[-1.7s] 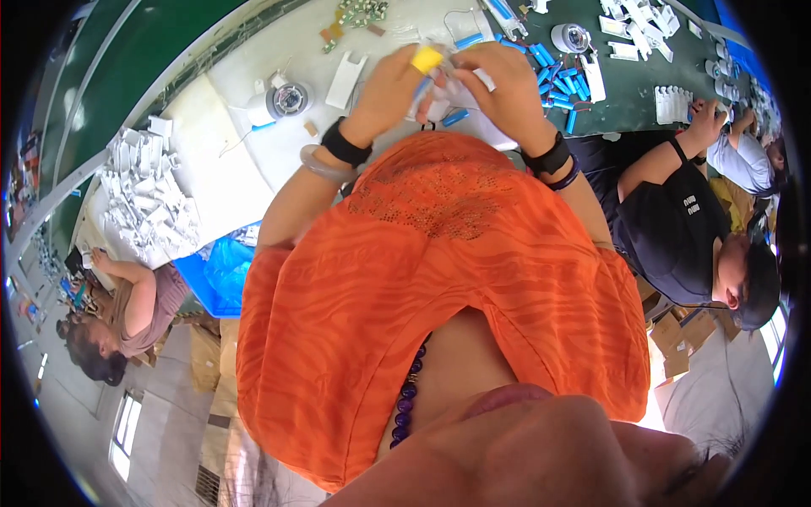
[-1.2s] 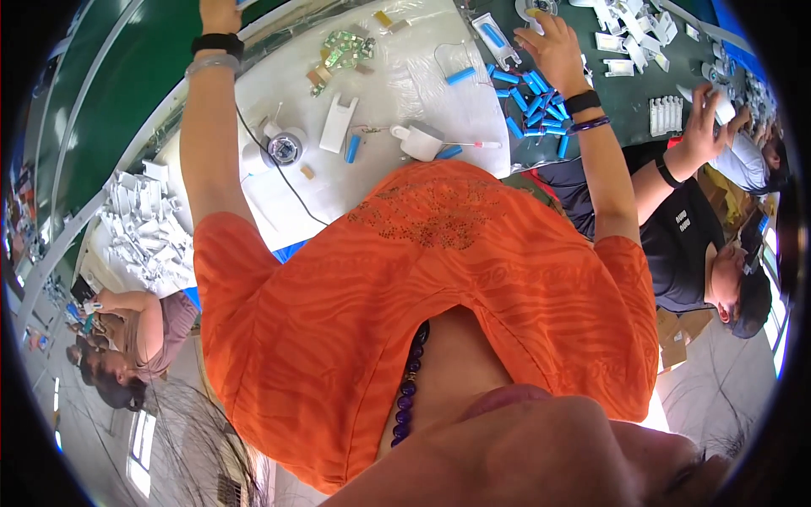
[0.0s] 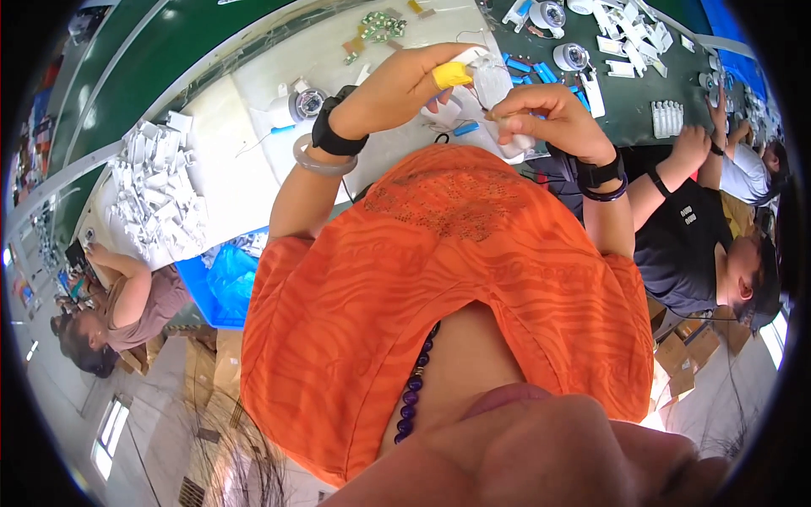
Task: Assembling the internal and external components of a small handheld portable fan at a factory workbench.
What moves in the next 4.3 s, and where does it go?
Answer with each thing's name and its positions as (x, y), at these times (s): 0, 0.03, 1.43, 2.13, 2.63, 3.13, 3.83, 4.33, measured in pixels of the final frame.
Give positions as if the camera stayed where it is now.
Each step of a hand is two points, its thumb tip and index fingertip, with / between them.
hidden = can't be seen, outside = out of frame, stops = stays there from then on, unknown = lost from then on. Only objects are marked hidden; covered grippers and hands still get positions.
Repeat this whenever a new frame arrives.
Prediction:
white fan assembly with blue battery: (489, 86) (489, 90) (478, 67) (460, 58) (383, 1) outside outside outside
white fan assembly with blue battery: (539, 15) (539, 15) (539, 15) (539, 15) (539, 15) (535, 13) (497, 13) (468, 75)
left hand: (451, 69)/(479, 49) (453, 73)/(480, 56) (465, 95)/(486, 66) (473, 80)/(481, 60) outside outside (503, 58)/outside (477, 80)/(474, 51)
right hand: (509, 122)/(502, 114) (504, 126)/(501, 118) (491, 91)/(495, 78) (485, 84)/(487, 72) (553, 38)/(554, 28) (539, 42)/(538, 38) (532, 27)/(527, 14) (506, 75)/(500, 58)

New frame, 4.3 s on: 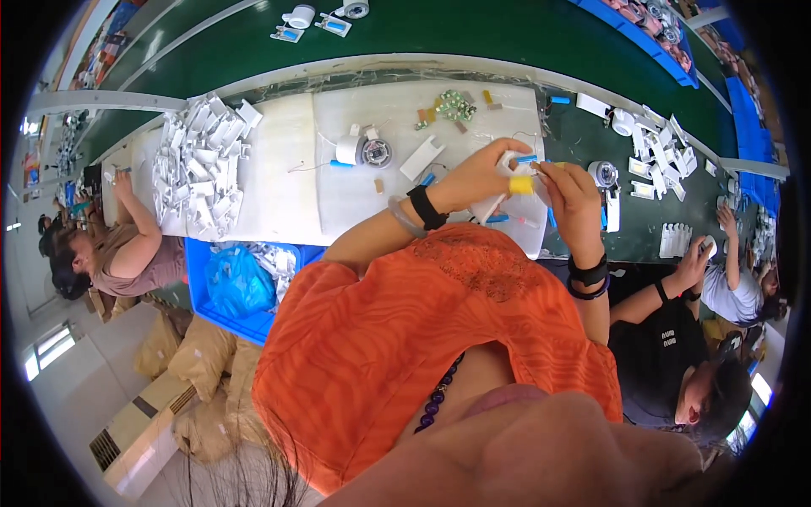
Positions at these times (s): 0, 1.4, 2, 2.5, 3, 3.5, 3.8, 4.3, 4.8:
white fan assembly with blue battery: (522, 175) (530, 173) (528, 179) (528, 180) (488, 112) (349, 1) outside stops
white fan assembly with blue battery: hidden (572, 152) (572, 152) (572, 152) (572, 152) (567, 152) (575, 174) (606, 190) (501, 230)
left hand: (524, 180)/(528, 154) (511, 195)/(533, 169) (523, 197)/(534, 175) (523, 186)/(530, 179) (465, 84)/(476, 86) (373, 17)/(354, 7) (482, 95)/(489, 76) (541, 181)/(552, 169) (508, 197)/(526, 178)
right hand: (548, 181)/(547, 166) (531, 192)/(536, 183) (534, 193)/(538, 185) (531, 192)/(535, 183) (565, 152)/(576, 143) (571, 165)/(581, 161) (574, 169)/(580, 162) (622, 167)/(605, 160) (503, 235)/(490, 233)

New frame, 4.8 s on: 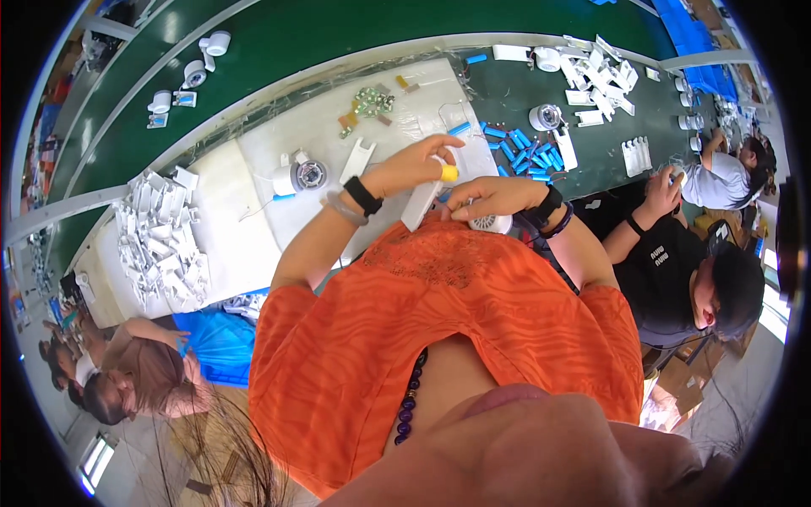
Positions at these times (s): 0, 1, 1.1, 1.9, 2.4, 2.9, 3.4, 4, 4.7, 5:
white fan assembly with blue battery: (454, 209) (450, 168) (450, 168) (451, 158) (453, 162) (459, 163) (435, 173) (409, 121) (258, 44) (251, 49)
left hand: (449, 175)/(463, 148) (435, 155)/(443, 141) (435, 155)/(442, 140) (445, 182)/(450, 147) (448, 186)/(454, 152) (447, 188)/(453, 165) (435, 170)/(448, 153) (398, 108)/(406, 107) (250, 29)/(245, 33) (285, 41)/(268, 28)
right hand: (457, 213)/(444, 216) (477, 172)/(471, 161) (479, 169)/(474, 157) (463, 175)/(464, 165) (463, 178)/(464, 169) (463, 179)/(465, 172) (452, 181)/(454, 174) (476, 152)/(479, 141) (555, 115)/(557, 115) (525, 107)/(520, 118)

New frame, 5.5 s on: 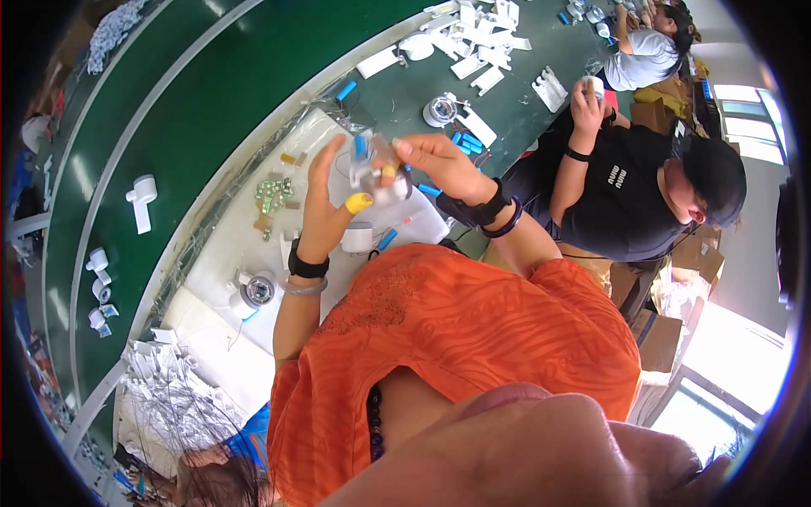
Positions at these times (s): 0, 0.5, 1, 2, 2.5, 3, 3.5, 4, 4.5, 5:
white fan assembly with blue battery: (380, 171) (391, 267) (364, 307) (350, 320) (341, 335) (337, 344) (341, 288) (207, 195) (130, 196) (149, 318)
white fan assembly with blue battery: hidden hidden hidden (383, 133) (383, 133) (383, 133) (383, 133) (383, 133) (394, 124) (360, 137)
left hand: (367, 194)/(344, 146) (369, 251)/(357, 211) (353, 237)/(359, 207) (372, 261)/(368, 217) (384, 253)/(373, 216) (376, 250)/(372, 213) (358, 236)/(370, 222) (186, 177)/(198, 161) (155, 182)/(132, 190) (348, 154)/(336, 116)
right hand: (398, 149)/(380, 166) (417, 264)/(415, 260) (397, 221)/(397, 212) (388, 234)/(384, 231) (389, 232)/(384, 230) (391, 233)/(386, 234) (381, 228)/(376, 221) (399, 119)/(399, 112) (411, 115)/(429, 122) (392, 133)/(392, 126)

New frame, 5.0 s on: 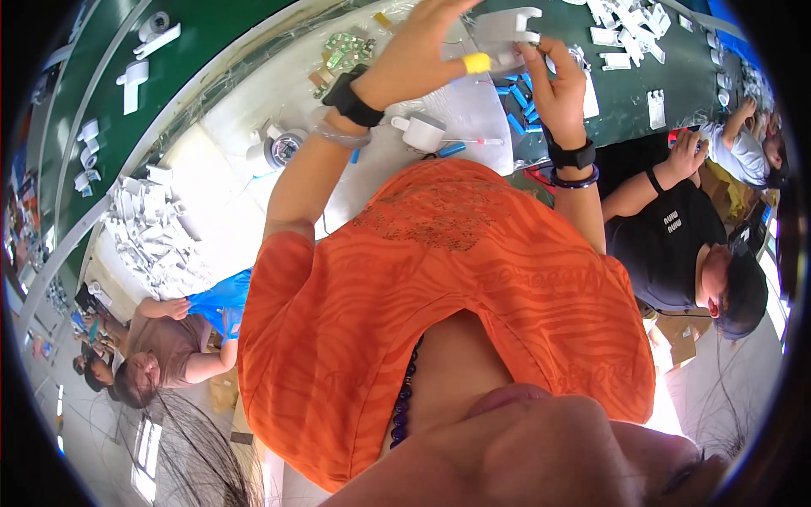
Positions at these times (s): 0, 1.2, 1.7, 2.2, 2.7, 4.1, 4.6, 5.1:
white fan assembly with blue battery: (504, 35) (462, 219) (468, 219) (464, 221) (464, 223) (178, 19) (133, 82) (133, 82)
white fan assembly with blue battery: hidden hidden hidden hidden hidden (522, 22) (535, 43) (396, 334)
left hand: (474, 45)/(483, 0) (461, 150)/(483, 104) (463, 157)/(491, 112) (463, 154)/(487, 112) (483, 162)/(484, 118) (220, 15)/(198, 8) (361, 56)/(363, 35) (472, 159)/(477, 95)
right hand: (526, 52)/(527, 44) (495, 144)/(503, 139) (493, 143)/(501, 138) (490, 140)/(498, 137) (488, 141)/(494, 136) (538, 55)/(541, 45) (543, 44)/(545, 40) (489, 164)/(472, 155)

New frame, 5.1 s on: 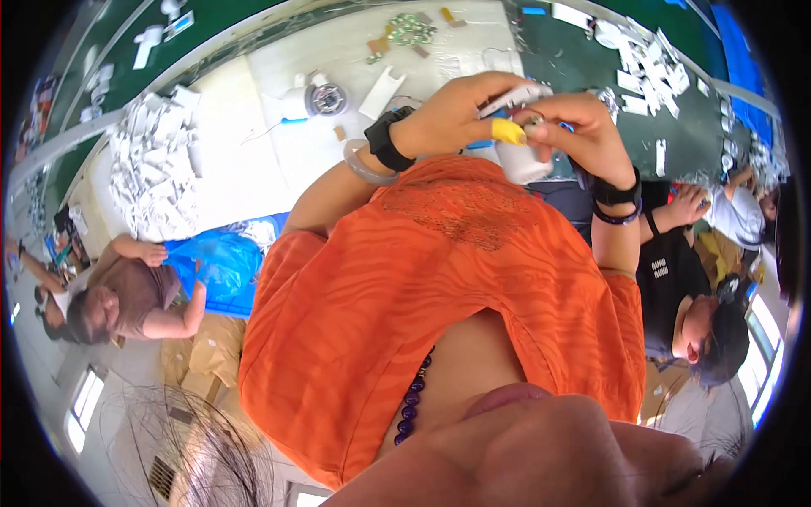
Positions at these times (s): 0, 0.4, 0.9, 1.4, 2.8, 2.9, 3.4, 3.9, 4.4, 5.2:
white fan assembly with blue battery: (520, 127) (448, 153) (507, 147) (524, 125) (430, 21) outside outside outside stops
white fan assembly with blue battery: hidden hidden hidden hidden (585, 61) (585, 61) (551, 69) (525, 102) (510, 127) (496, 114)
left hand: (516, 126)/(528, 76) (493, 100)/(505, 92) (484, 118)/(505, 88) (492, 121)/(510, 87) outside outside outside (509, 110)/(534, 53) (502, 93)/(510, 69) (485, 87)/(509, 86)
right hand: (533, 128)/(518, 121) (526, 113)/(530, 97) (514, 118)/(523, 109) (512, 117)/(521, 107) (506, 94)/(511, 76) (523, 93)/(526, 75) (559, 82)/(560, 74) (540, 108)/(542, 100) (534, 143)/(513, 137) (526, 115)/(532, 107)

